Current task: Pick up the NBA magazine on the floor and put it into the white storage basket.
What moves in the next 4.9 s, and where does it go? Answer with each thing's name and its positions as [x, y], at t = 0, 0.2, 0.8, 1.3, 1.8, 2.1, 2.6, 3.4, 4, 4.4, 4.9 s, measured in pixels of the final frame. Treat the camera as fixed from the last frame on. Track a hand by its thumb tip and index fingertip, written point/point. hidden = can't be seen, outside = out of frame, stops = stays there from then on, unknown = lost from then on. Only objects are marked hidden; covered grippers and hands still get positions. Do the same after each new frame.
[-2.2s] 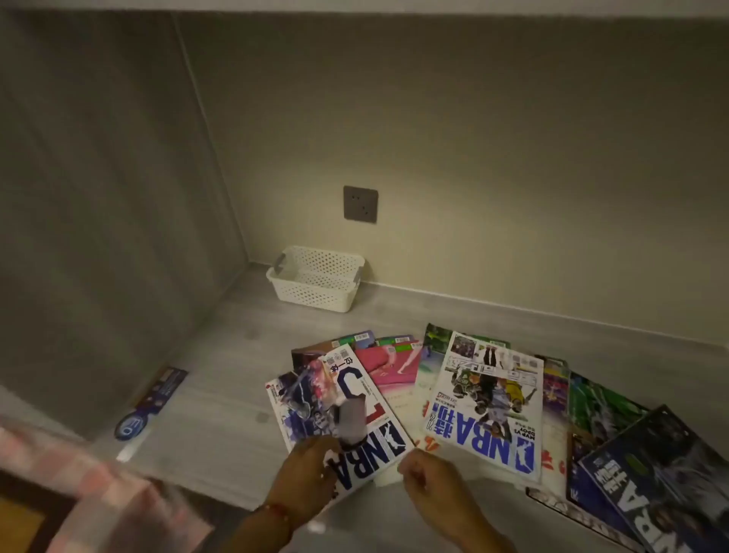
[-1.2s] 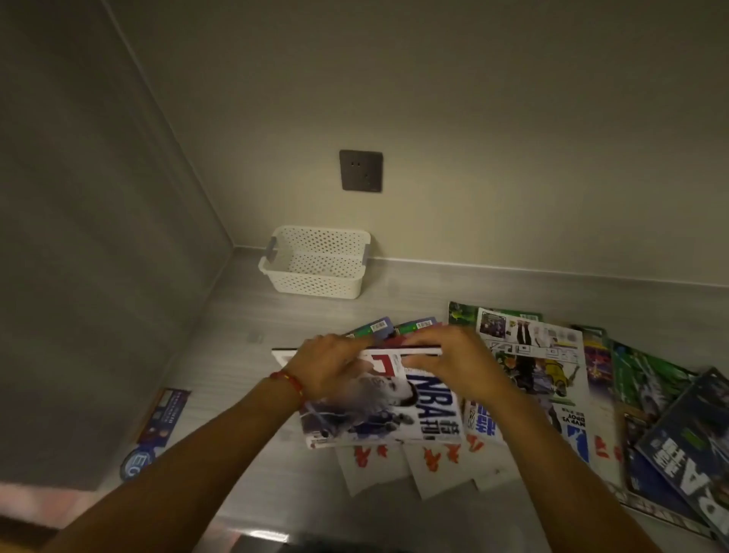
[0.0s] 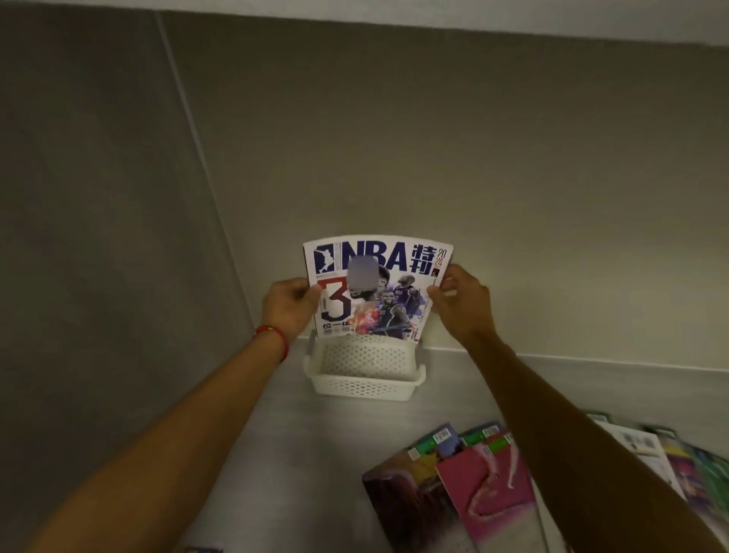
white NBA magazine with group of players: [644, 456] [644, 456] [644, 456] [644, 456] [625, 506] [680, 504] [659, 486] [401, 317] [363, 289] [369, 308] [371, 303]
left hand: [321, 286]/[324, 294] [325, 297]/[329, 304] [334, 316]/[331, 303] [507, 461]/[511, 446] outside/[579, 522] [642, 505]/[648, 458] [656, 457]/[651, 433] [356, 317]/[353, 320] [315, 291]/[320, 292] [322, 306]/[325, 308] [333, 312]/[313, 295]
right hand: [432, 285]/[436, 277] [424, 293]/[427, 293] [435, 317]/[429, 322] [633, 495]/[623, 495] outside/[710, 545] outside outside [480, 318]/[476, 311] [420, 275]/[419, 275] [421, 297]/[418, 302] [403, 309]/[418, 293]

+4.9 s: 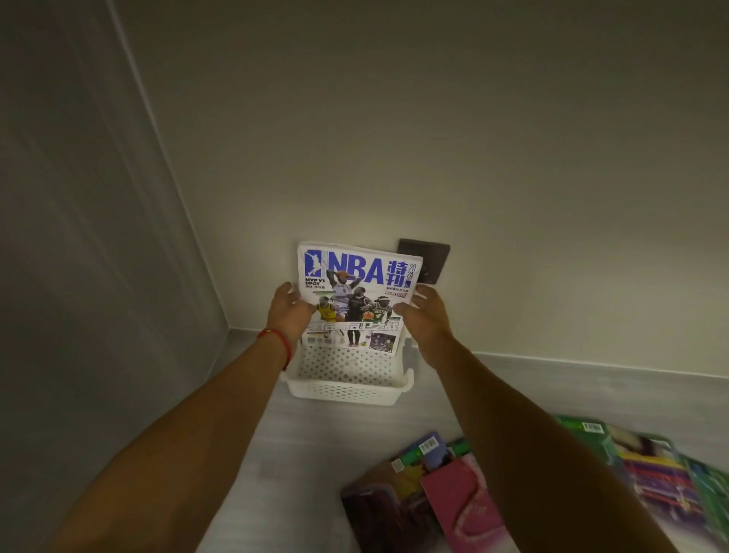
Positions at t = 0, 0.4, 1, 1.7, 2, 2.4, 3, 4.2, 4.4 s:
dark blue NBA Wolves magazine: outside outside outside outside outside [704, 535] [440, 416] [353, 307] [355, 308]
left hand: [313, 308]/[291, 288] [383, 374]/[388, 340] outside outside outside outside [417, 414]/[406, 381] [307, 299]/[307, 293] [309, 301]/[308, 290]
right hand: [391, 307]/[408, 290] [485, 398]/[476, 382] outside outside outside outside [539, 396]/[536, 399] [404, 306]/[404, 314] [391, 321]/[391, 310]

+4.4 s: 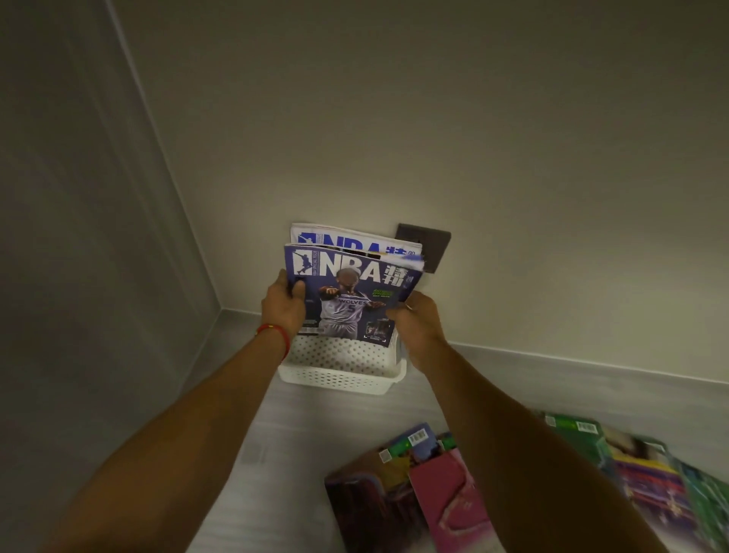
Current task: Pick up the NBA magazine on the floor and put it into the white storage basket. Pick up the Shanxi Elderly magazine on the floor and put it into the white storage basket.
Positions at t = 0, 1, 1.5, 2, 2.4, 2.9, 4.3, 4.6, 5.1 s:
Shanxi Elderly magazine with green landscape: [581, 439] [604, 533] [666, 545] [532, 485] [387, 354] [349, 285] [330, 284] stops
NBA magazine with green court cover: [706, 502] [706, 502] [706, 502] [706, 502] [706, 502] [706, 502] [706, 502] outside outside
left hand: [301, 285]/[302, 273] outside/[538, 521] [618, 512]/[629, 451] [503, 432]/[505, 413] [350, 336]/[348, 315] [299, 258]/[294, 255] outside/[604, 516] outside outside
right hand: [386, 309]/[387, 298] outside [722, 540]/[715, 540] [698, 401]/[676, 384] [472, 353]/[463, 338] [415, 273]/[421, 277] outside outside outside

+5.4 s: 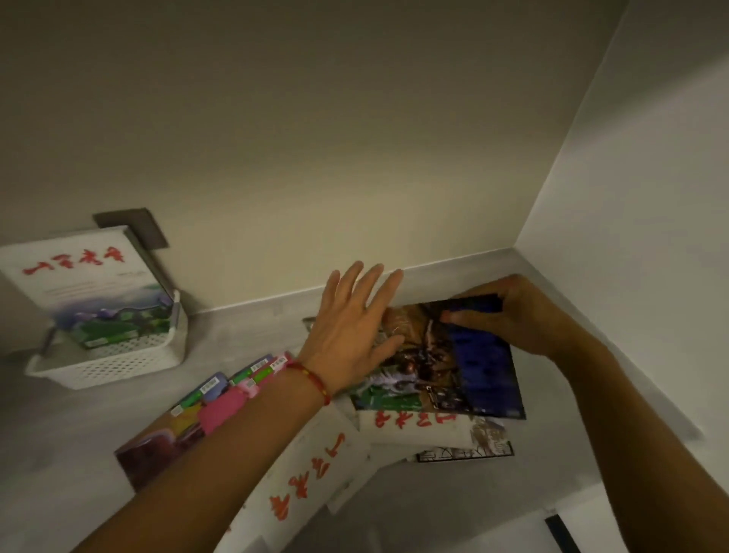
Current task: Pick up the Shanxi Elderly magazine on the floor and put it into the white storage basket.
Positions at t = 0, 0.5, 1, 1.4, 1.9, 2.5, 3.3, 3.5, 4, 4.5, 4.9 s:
NBA magazine with green court cover: [433, 359] [227, 350] [116, 325] [84, 286] [112, 297] [90, 287] stops
Shanxi Elderly magazine with purple lanterns: [410, 424] [410, 424] [410, 424] [410, 424] [410, 424] [410, 424] [416, 382] [432, 359] [313, 349] [130, 344] [72, 278]
left hand: [400, 332]/[396, 273] [165, 338]/[175, 324] outside/[12, 322] outside [36, 308]/[44, 303] [204, 384]/[211, 369] [321, 455]/[331, 411] [335, 399]/[341, 357] [275, 333]/[284, 311] [53, 336]/[65, 321] outside
right hand: [453, 317]/[444, 295] [301, 265]/[312, 275] [146, 297]/[152, 300] [114, 263]/[123, 265] [148, 287]/[140, 286] [314, 371]/[303, 369] [451, 399]/[460, 376] [468, 351]/[456, 340] [328, 277]/[329, 248] [179, 319]/[186, 325] [108, 252]/[123, 258]

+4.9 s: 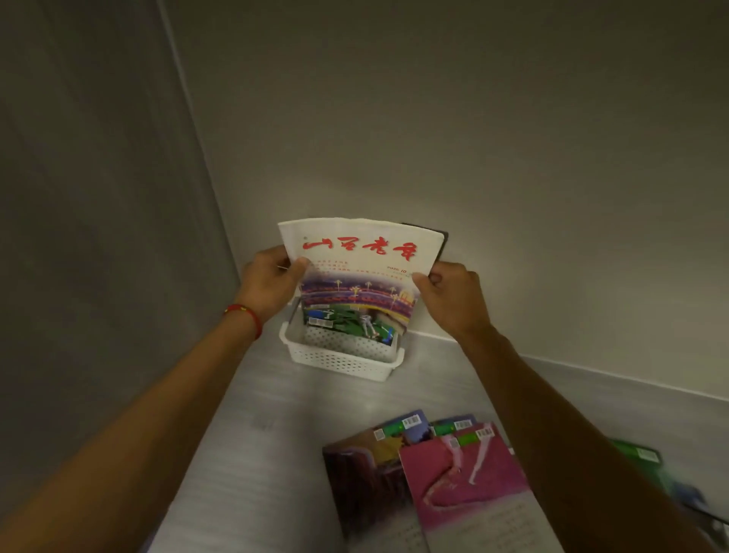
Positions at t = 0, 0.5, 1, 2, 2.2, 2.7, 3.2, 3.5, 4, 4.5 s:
Shanxi Elderly magazine with purple lanterns: [360, 276] [355, 294] [360, 285] [352, 283] [352, 283] [352, 283] [352, 283] [352, 283] [352, 283] hidden
Shanxi Elderly magazine with green landscape: [644, 465] [644, 465] [644, 465] outside outside [654, 511] [441, 441] [379, 314] [349, 292] [355, 286]
left hand: [306, 259]/[307, 256] [308, 281]/[310, 280] [329, 327]/[332, 302] outside/[562, 522] [695, 528]/[696, 458] [609, 449]/[605, 429] [403, 394]/[396, 368] [314, 295]/[318, 289] [295, 279]/[299, 279] [318, 285]/[318, 274]
right hand: [418, 272]/[420, 280] [406, 292]/[403, 298] [451, 381]/[449, 358] outside outside outside [492, 428]/[486, 426] [436, 322]/[439, 311] [398, 282]/[400, 277] [408, 316]/[421, 299]

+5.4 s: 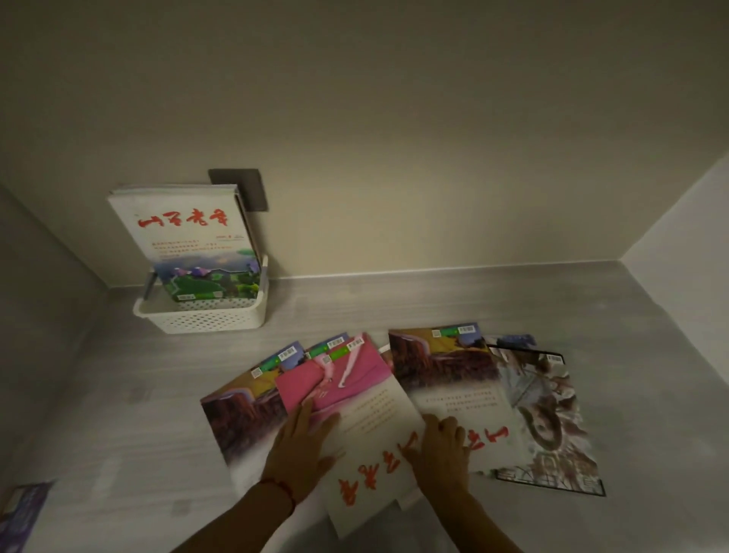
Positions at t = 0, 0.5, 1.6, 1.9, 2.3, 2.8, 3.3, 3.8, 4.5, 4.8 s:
Shanxi Elderly magazine with pink cover: [355, 428] [398, 366] [237, 314] [175, 242] [183, 244] [192, 249] stops
Shanxi Elderly magazine with brown canyon: [251, 422] [251, 422] [251, 422] [251, 422] [251, 422] [251, 422] [283, 439] [316, 413] [368, 394] [316, 385]
left hand: [337, 453]/[334, 411] [399, 358]/[400, 310] [155, 313]/[164, 318] [93, 249]/[103, 248] [118, 244]/[122, 242] [145, 267]/[137, 253] [234, 437]/[249, 420] [263, 409]/[263, 365] [325, 342]/[332, 331] [270, 346]/[275, 332]
right hand: [408, 442]/[422, 421] [431, 344]/[418, 340] [287, 280]/[281, 281] [227, 223]/[232, 225] [230, 223]/[229, 229] [245, 260]/[254, 247] [328, 436]/[358, 404] [353, 397]/[349, 391] [473, 309]/[449, 312] [381, 332]/[367, 320]

